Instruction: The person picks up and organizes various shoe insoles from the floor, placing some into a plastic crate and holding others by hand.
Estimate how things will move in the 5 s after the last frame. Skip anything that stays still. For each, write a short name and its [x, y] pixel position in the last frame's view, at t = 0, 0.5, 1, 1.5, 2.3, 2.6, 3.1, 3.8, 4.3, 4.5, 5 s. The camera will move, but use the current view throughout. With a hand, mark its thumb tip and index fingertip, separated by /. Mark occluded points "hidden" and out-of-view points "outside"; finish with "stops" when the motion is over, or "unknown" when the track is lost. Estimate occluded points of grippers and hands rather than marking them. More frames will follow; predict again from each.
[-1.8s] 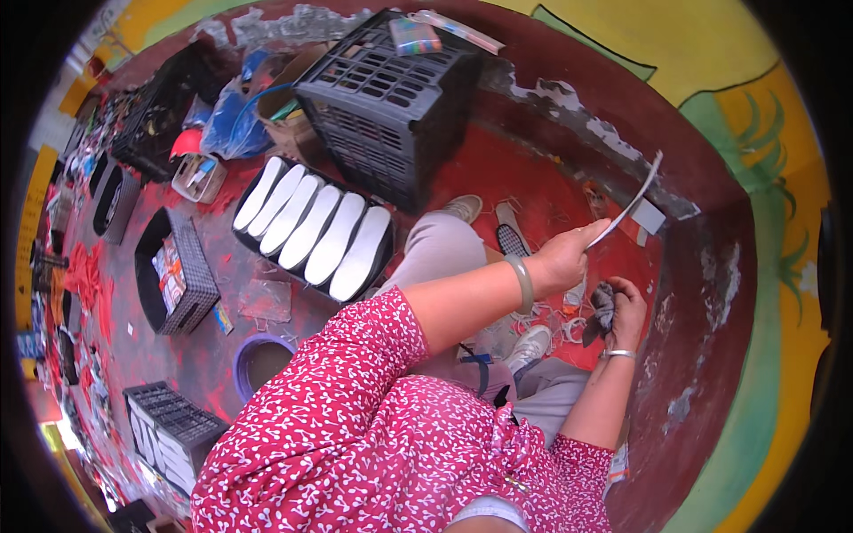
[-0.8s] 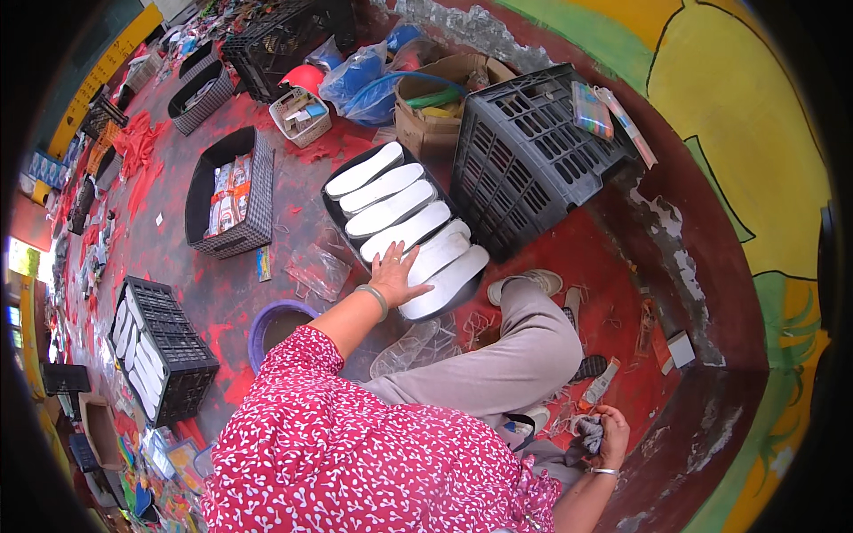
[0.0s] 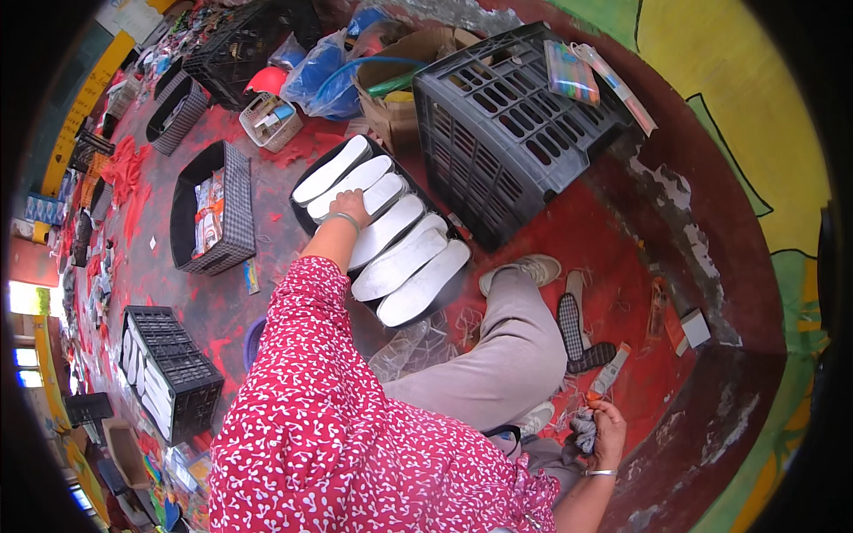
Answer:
white insole: [400, 264] [400, 264] [400, 264] [406, 245] [409, 248] [408, 249] [405, 245] [380, 249] [341, 166] [330, 170] [330, 170]
white insole: [372, 200] [366, 196] [363, 184] [350, 189] [350, 189] [350, 189] [350, 189] [350, 189] hidden hidden hidden
left hand: [367, 217]/[357, 197] [363, 217]/[356, 191] [362, 205]/[357, 181] [406, 267]/[395, 246] [407, 272]/[396, 248] [407, 270]/[396, 247] [406, 263]/[393, 238] [385, 246]/[389, 235] [341, 187]/[331, 166] [357, 197]/[347, 175] [370, 215]/[364, 195]

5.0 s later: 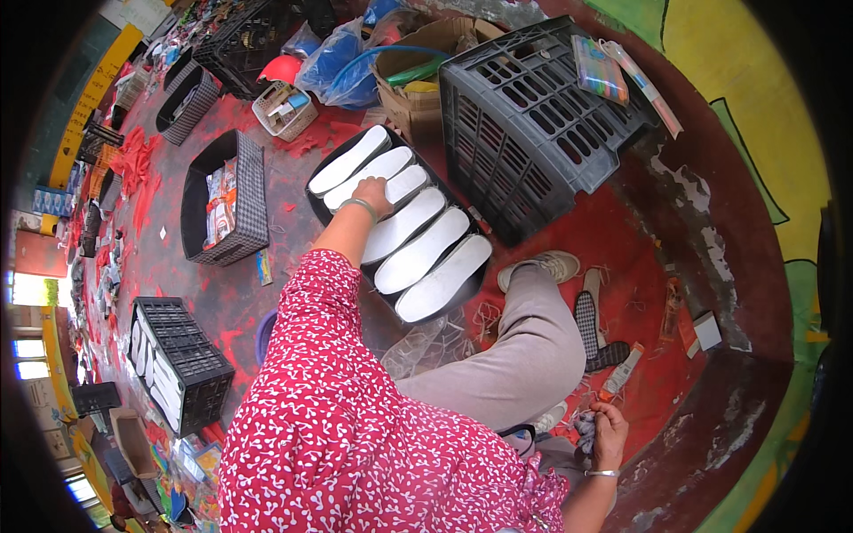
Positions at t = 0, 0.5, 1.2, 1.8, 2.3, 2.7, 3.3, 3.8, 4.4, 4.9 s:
gray cleaning rag: [585, 430] [586, 433] [581, 434] [598, 443] [658, 310] [648, 306] [658, 341] [651, 349] [654, 367] [643, 352]
black-and-white checkered insole: [586, 324] [586, 324] [586, 324] [586, 324] [586, 324] [585, 320] [611, 363] [608, 354] [622, 413] [656, 431]
left hand: [389, 207]/[383, 186] [369, 187]/[365, 173] [342, 231]/[336, 211] [487, 268]/[489, 267] [682, 288]/[683, 279] [667, 251]/[669, 275] [674, 303]/[670, 321] [668, 316]/[664, 331] [673, 337]/[666, 351] [661, 321]/[654, 334]
right hand: [598, 412]/[590, 408] [601, 414]/[594, 409] [596, 414]/[588, 409] [642, 426]/[634, 408] [683, 381]/[683, 365] [578, 345]/[588, 336] [595, 363]/[596, 359] [590, 364]/[592, 363] [608, 422]/[612, 413] [631, 450]/[631, 451]

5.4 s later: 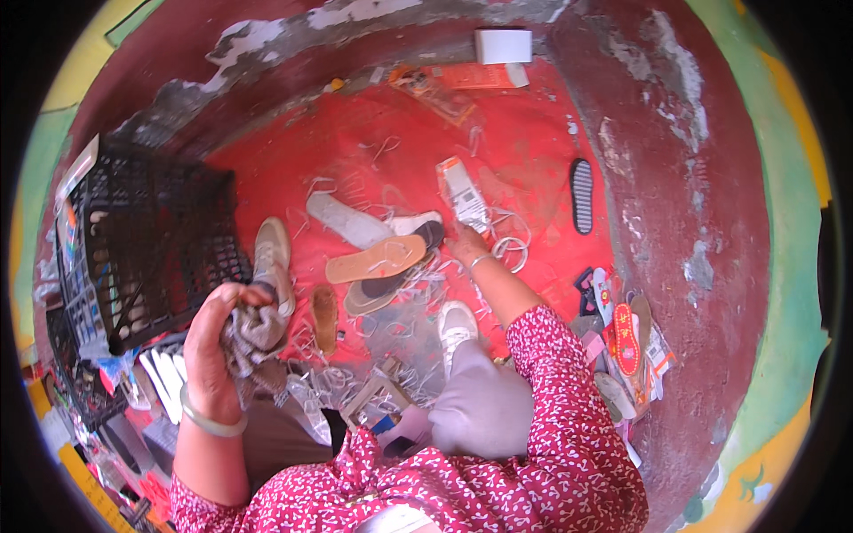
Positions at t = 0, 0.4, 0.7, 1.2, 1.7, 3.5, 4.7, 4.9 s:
gray cleaning rag: [253, 336] [257, 347] [248, 355] [248, 360] [250, 352] [305, 359] [321, 356] [316, 355]
black insole: [403, 269] [415, 274] [470, 256] [525, 215] [519, 209] stops
orange-tan insole: [376, 259] [376, 259] [376, 259] [376, 259] [415, 261] [420, 354] stops
brown woven insole: [369, 298] [369, 298] [369, 298] [369, 298] [369, 298] [386, 263] [421, 355] [413, 338]
brown woven insole: hidden hidden hidden hidden hidden [296, 267] [352, 313] [345, 310]
left hand: [222, 291]/[249, 301] [229, 298]/[256, 308] [218, 307]/[247, 320] [219, 310]/[245, 318] [220, 305]/[248, 312] [308, 295]/[322, 289] [321, 306]/[330, 290] [317, 304]/[326, 292]
right hand: [450, 239]/[455, 221] [448, 251]/[449, 246] [511, 254]/[504, 251] [566, 250]/[565, 247] [442, 256]/[442, 245] [415, 254]/[399, 231] [352, 296]/[339, 312] [358, 279]/[339, 291]

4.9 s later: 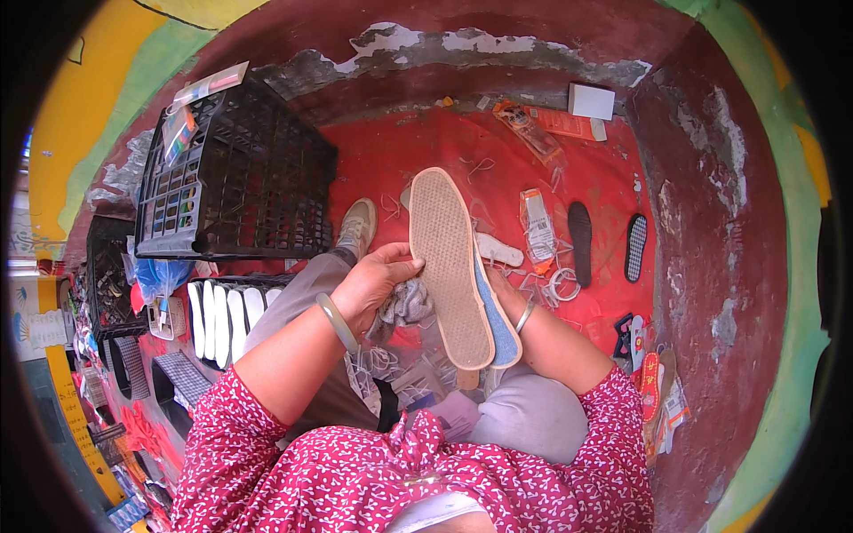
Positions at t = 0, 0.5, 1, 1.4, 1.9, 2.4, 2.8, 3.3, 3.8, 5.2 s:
gray cleaning rag: [405, 304] [411, 300] [411, 292] [424, 302] [408, 293] [401, 295] [390, 304] [365, 309] [379, 346] [423, 300]
black insole: [580, 244] [580, 244] [580, 244] [580, 244] [580, 244] [584, 232] [530, 223] [429, 238] [501, 236] [449, 223]
brown woven insole: [492, 309] [476, 255] [468, 245] [613, 268] [635, 244] stops
brown woven insole: [449, 266] [453, 259] [461, 247] [613, 269] [635, 244] stops
pale gray-beige insole: [407, 197] [407, 197] [407, 197] [407, 197] [407, 197] [407, 197] [407, 197] [418, 198] [317, 236] [417, 252]
left hand: [424, 259]/[430, 254] [425, 252]/[436, 246] [420, 251]/[423, 247] [438, 263]/[443, 256] [419, 253]/[423, 248] [410, 257]/[418, 252] [395, 271]/[408, 260] [374, 273]/[387, 267] [424, 297]/[416, 267] [447, 244]/[436, 239]
right hand: [457, 252]/[435, 261] [486, 237]/[458, 236] [468, 262]/[450, 247] [612, 277]/[616, 266] [648, 259]/[653, 255] [579, 257]/[594, 253] [537, 243]/[535, 238] [461, 250]/[458, 239] [512, 280]/[506, 275] [469, 268]/[461, 256]

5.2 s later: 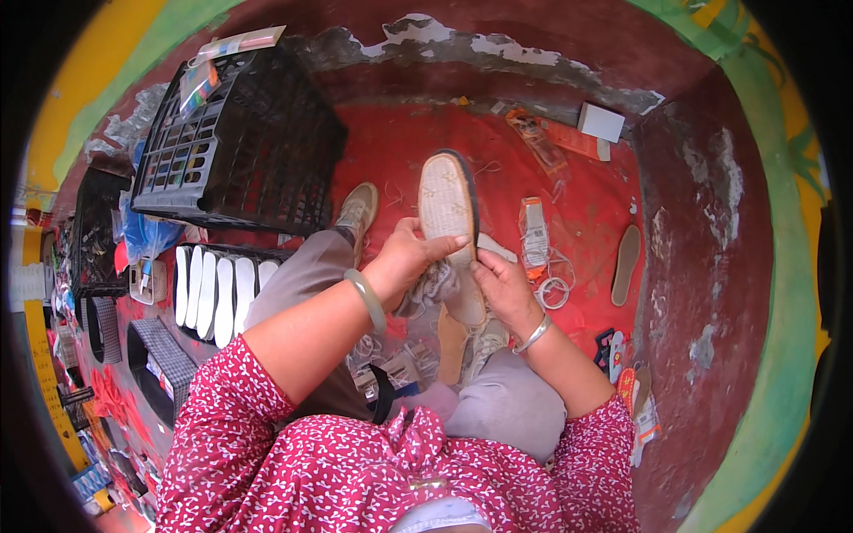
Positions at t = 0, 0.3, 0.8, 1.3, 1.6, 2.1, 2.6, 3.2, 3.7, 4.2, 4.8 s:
gray cleaning rag: [429, 286] [428, 292] [428, 302] [425, 288] [401, 288] [398, 298] [415, 296] [410, 296] [367, 248] [322, 250] [298, 251]
black insole: [472, 213] [522, 201] hidden hidden hidden hidden hidden hidden hidden hidden hidden
orange-tan insole: [450, 348] [450, 348] [450, 348] [450, 348] [450, 348] [450, 348] [450, 348] [450, 348] [454, 341] [443, 300] [442, 298]
pale gray-beige insole: [449, 233] [534, 237] [622, 276] [633, 252] stops
orange-and-white insole package: [534, 236] [534, 236] [534, 236] [534, 236] [534, 232] [591, 242] [634, 316] [619, 313] stops
left hand: [460, 234]/[447, 229] [456, 247]/[449, 237] [446, 268]/[451, 262] [444, 253]/[449, 246] [417, 251]/[420, 246] [413, 262]/[420, 254] [427, 261]/[433, 255] [425, 257]/[429, 256] [369, 204]/[377, 199] [318, 197]/[330, 189] [291, 200]/[310, 194]
right hand: [475, 261]/[467, 249] [546, 253]/[538, 244] [627, 285]/[629, 283] [579, 260]/[579, 258] [533, 257]/[540, 255] [582, 271]/[584, 267] [618, 332]/[624, 326] [604, 327]/[603, 326] [462, 314]/[470, 307] [440, 261]/[434, 262] [372, 296]/[372, 290]

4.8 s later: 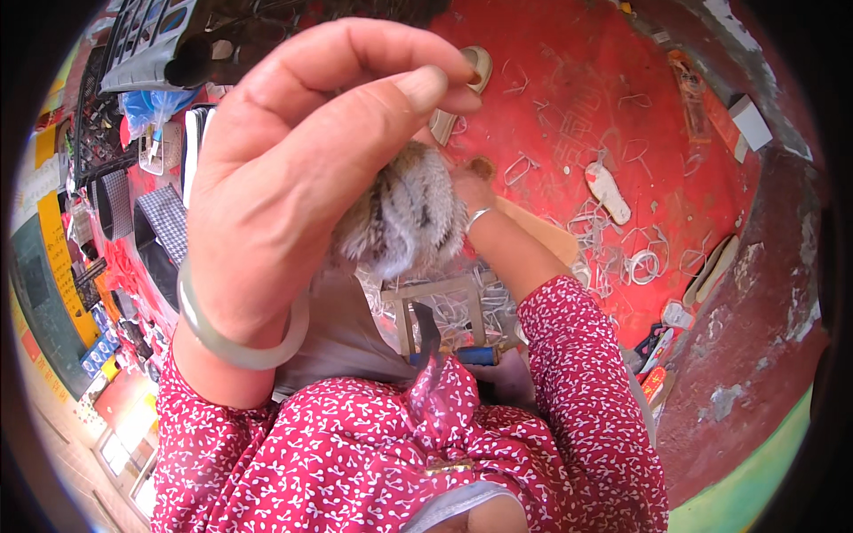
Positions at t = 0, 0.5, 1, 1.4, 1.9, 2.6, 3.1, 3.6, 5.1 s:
gray cleaning rag: [403, 213] [334, 222] [470, 199] [610, 307] [639, 299] [638, 321] [687, 229] [700, 266] [634, 350]
orange-tan insole: [536, 232] [487, 275] [655, 276] [670, 432] outside [739, 428] outside outside [695, 357]
gray patterned insole: hidden hidden [567, 204] [691, 255] [699, 279] [718, 267] [708, 179] [715, 207] [730, 284]
left hand: [414, 67]/[461, 60] [239, 72]/[336, 22] [516, 79]/[543, 74] [681, 281]/[663, 270] [700, 283]/[690, 279] [699, 329]/[704, 307] [737, 173]/[735, 209] [769, 232]/[763, 233] [670, 315]/[674, 290]
right hand: [446, 197]/[446, 186] [392, 240]/[390, 238] [630, 216]/[630, 206] [675, 323]/[687, 313] [672, 415]/[688, 413] [805, 276]/[799, 265] [761, 324]/[735, 296] [729, 368]/[732, 318] [720, 326]/[718, 312]

